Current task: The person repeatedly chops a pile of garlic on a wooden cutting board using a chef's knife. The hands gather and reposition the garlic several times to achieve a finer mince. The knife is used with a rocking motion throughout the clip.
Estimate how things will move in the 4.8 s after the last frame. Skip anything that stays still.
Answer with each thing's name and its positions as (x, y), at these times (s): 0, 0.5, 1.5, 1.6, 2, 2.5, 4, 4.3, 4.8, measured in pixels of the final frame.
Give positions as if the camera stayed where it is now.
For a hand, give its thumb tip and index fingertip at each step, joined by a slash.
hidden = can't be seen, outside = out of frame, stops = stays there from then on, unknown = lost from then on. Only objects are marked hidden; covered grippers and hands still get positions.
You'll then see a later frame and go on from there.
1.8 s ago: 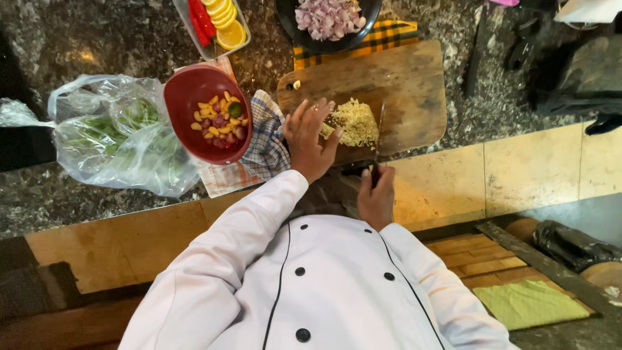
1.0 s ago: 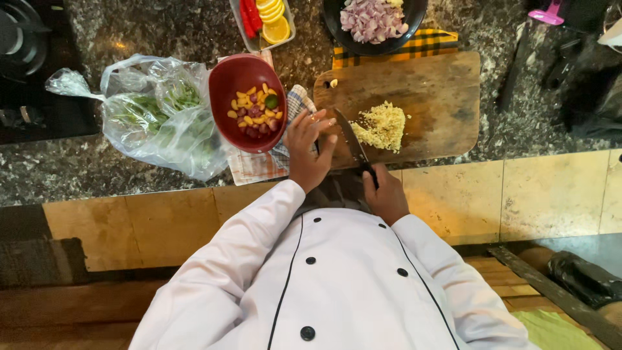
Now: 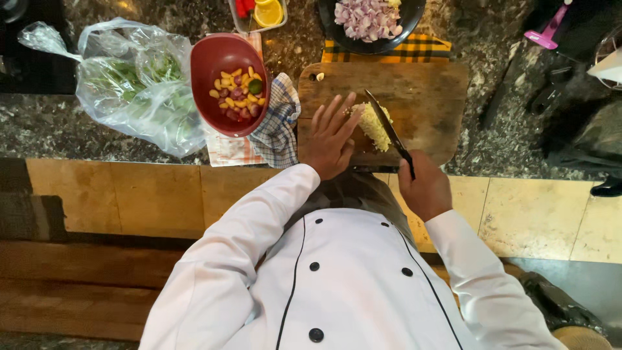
black-handled chef's knife: (393, 134) (382, 133) (373, 134) (371, 126) (370, 128) (363, 128) (375, 129) stops
left hand: (348, 139)/(364, 107) (360, 135)/(383, 101) (350, 134)/(373, 96) (349, 133)/(373, 99) (345, 131)/(368, 94) (339, 134)/(364, 99) stops
right hand: (400, 162)/(406, 159) (389, 154)/(401, 151) (375, 151)/(388, 145) (375, 150)/(386, 144) (376, 147)/(388, 142) (367, 149)/(379, 144) (385, 151)/(392, 147) (387, 147)/(396, 145) (387, 149)/(396, 152)

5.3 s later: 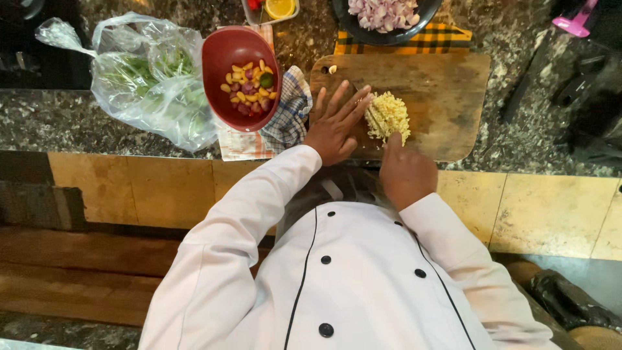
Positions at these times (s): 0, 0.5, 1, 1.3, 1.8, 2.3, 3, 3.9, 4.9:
black-handled chef's knife: (381, 130) (375, 128) (394, 140) (396, 139) (393, 139) (397, 134) (402, 129) (408, 127) (401, 135)
left hand: (353, 139)/(371, 97) (349, 137)/(368, 98) (364, 153)/(386, 117) (367, 156)/(386, 117) (373, 154)/(383, 111) (374, 155)/(378, 112) (385, 155)/(382, 113) (387, 155)/(388, 111) (382, 162)/(385, 118)
right hand: (387, 147)/(400, 139) (381, 148)/(395, 144) (404, 162)/(410, 158) (407, 160)/(414, 159) (407, 168)/(412, 157) (420, 154)/(421, 146) (431, 143)/(426, 137) (432, 142)/(428, 131) (424, 155)/(424, 147)

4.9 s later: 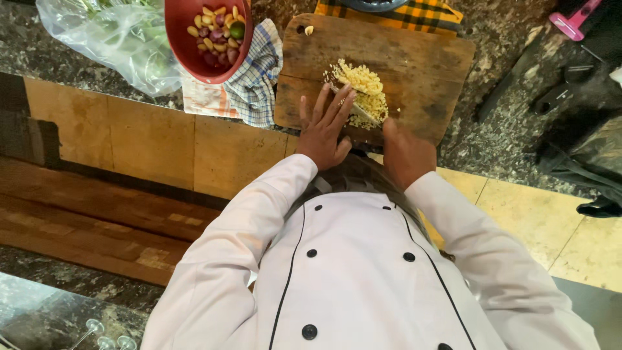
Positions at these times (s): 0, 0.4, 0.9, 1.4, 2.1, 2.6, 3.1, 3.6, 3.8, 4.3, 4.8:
black-handled chef's knife: (370, 117) (376, 114) (378, 108) (381, 117) (405, 125) (368, 132) (369, 111) (374, 105) (370, 110) (366, 110) (364, 105)
left hand: (346, 141)/(354, 94) (347, 136)/(354, 91) (347, 137)/(355, 90) (363, 138)/(367, 99) (352, 133)/(361, 98) (351, 121)/(361, 86) (339, 111)/(350, 74) (352, 100)/(382, 75) (348, 98)/(380, 78) (342, 97)/(376, 74) (343, 89)/(374, 69)
right hand: (389, 142)/(391, 134) (400, 132)/(400, 125) (403, 125)/(404, 123) (395, 132)/(403, 123) (401, 154)/(402, 162) (375, 157)/(366, 165) (359, 137)/(369, 138) (363, 138)/(378, 134) (362, 136)/(378, 136) (358, 134)/(377, 129) (355, 129)/(365, 133)

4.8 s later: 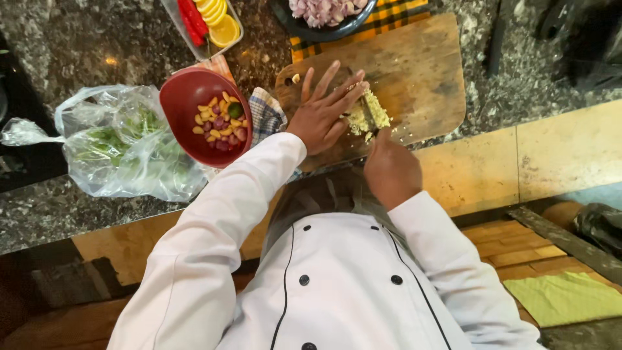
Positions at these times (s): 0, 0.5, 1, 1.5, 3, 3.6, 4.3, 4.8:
black-handled chef's knife: (370, 118) (366, 119) (361, 120) (365, 118) (364, 134) (369, 130) (377, 131) (382, 128)
left hand: (346, 115)/(367, 85) (336, 117)/(359, 86) (332, 121)/(353, 89) (335, 122)/(352, 90) (340, 139)/(358, 104) (342, 141)/(362, 108) (346, 143)/(361, 107) (353, 147)/(370, 109)
right hand: (373, 143)/(383, 142) (370, 144)/(385, 131) (366, 144)/(377, 145) (374, 140)/(385, 141) (368, 158)/(382, 153) (380, 154)/(391, 147) (388, 153)/(399, 143) (397, 144)/(405, 146)

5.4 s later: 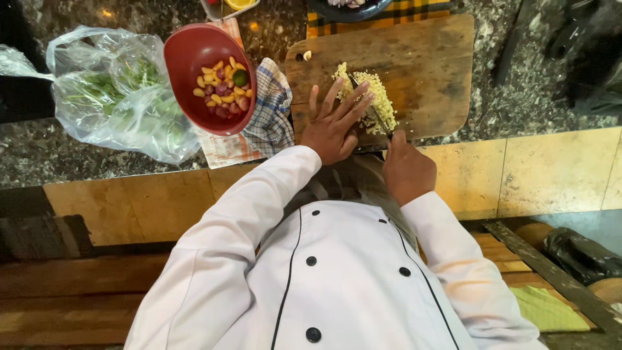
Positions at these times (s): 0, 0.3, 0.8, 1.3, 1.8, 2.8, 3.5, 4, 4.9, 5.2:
black-handled chef's knife: (380, 121) (375, 117) (374, 123) (367, 119) (368, 118) (375, 115) (373, 114) (420, 136) (436, 112) (404, 139)
left hand: (351, 134)/(373, 96) (348, 129)/(369, 92) (347, 130)/(369, 94) (342, 127)/(365, 91) (343, 126)/(366, 91) (344, 127)/(365, 89) (383, 155)/(401, 123) (364, 120)/(373, 90) (364, 119)/(362, 88) (333, 111)/(343, 79)
right hand: (391, 145)/(399, 145) (384, 143)/(395, 138) (378, 147)/(391, 139) (370, 145)/(384, 134) (372, 143)/(385, 136) (385, 136)/(397, 131) (384, 147)/(399, 137) (429, 167)/(442, 162) (456, 135)/(460, 138) (433, 139)/(445, 132)

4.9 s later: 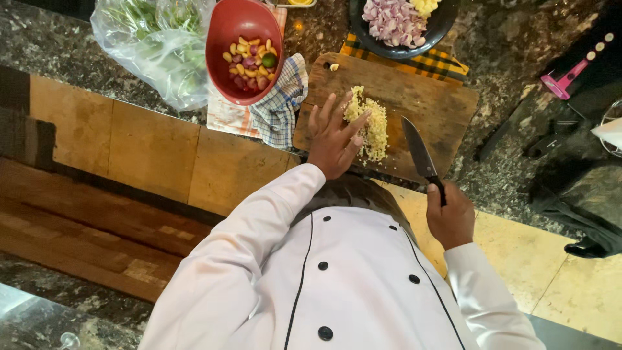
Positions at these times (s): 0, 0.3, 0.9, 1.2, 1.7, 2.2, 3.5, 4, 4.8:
black-handled chef's knife: (424, 160) (389, 173) (376, 168) (391, 136) (401, 101) (383, 114) (390, 130) (401, 131) (398, 128)
pile of minced garlic: (368, 124) (368, 124) (367, 120) (369, 112) (372, 119) (368, 130) (386, 120) stops
left hand: (362, 138)/(371, 112) (339, 119)/(358, 98) (344, 126)/(357, 103) (345, 128)/(359, 105) (354, 148)/(360, 112) (335, 140)/(337, 113) (382, 138)/(393, 105) (385, 141)/(396, 108) (386, 135)/(397, 103)
right hand: (432, 186)/(435, 191) (413, 182)/(425, 181) (399, 177)/(411, 172) (414, 148)/(429, 147) (419, 115)/(430, 109) (416, 125)/(413, 110) (396, 151)/(406, 155) (414, 154)/(421, 156) (404, 145)/(412, 154)

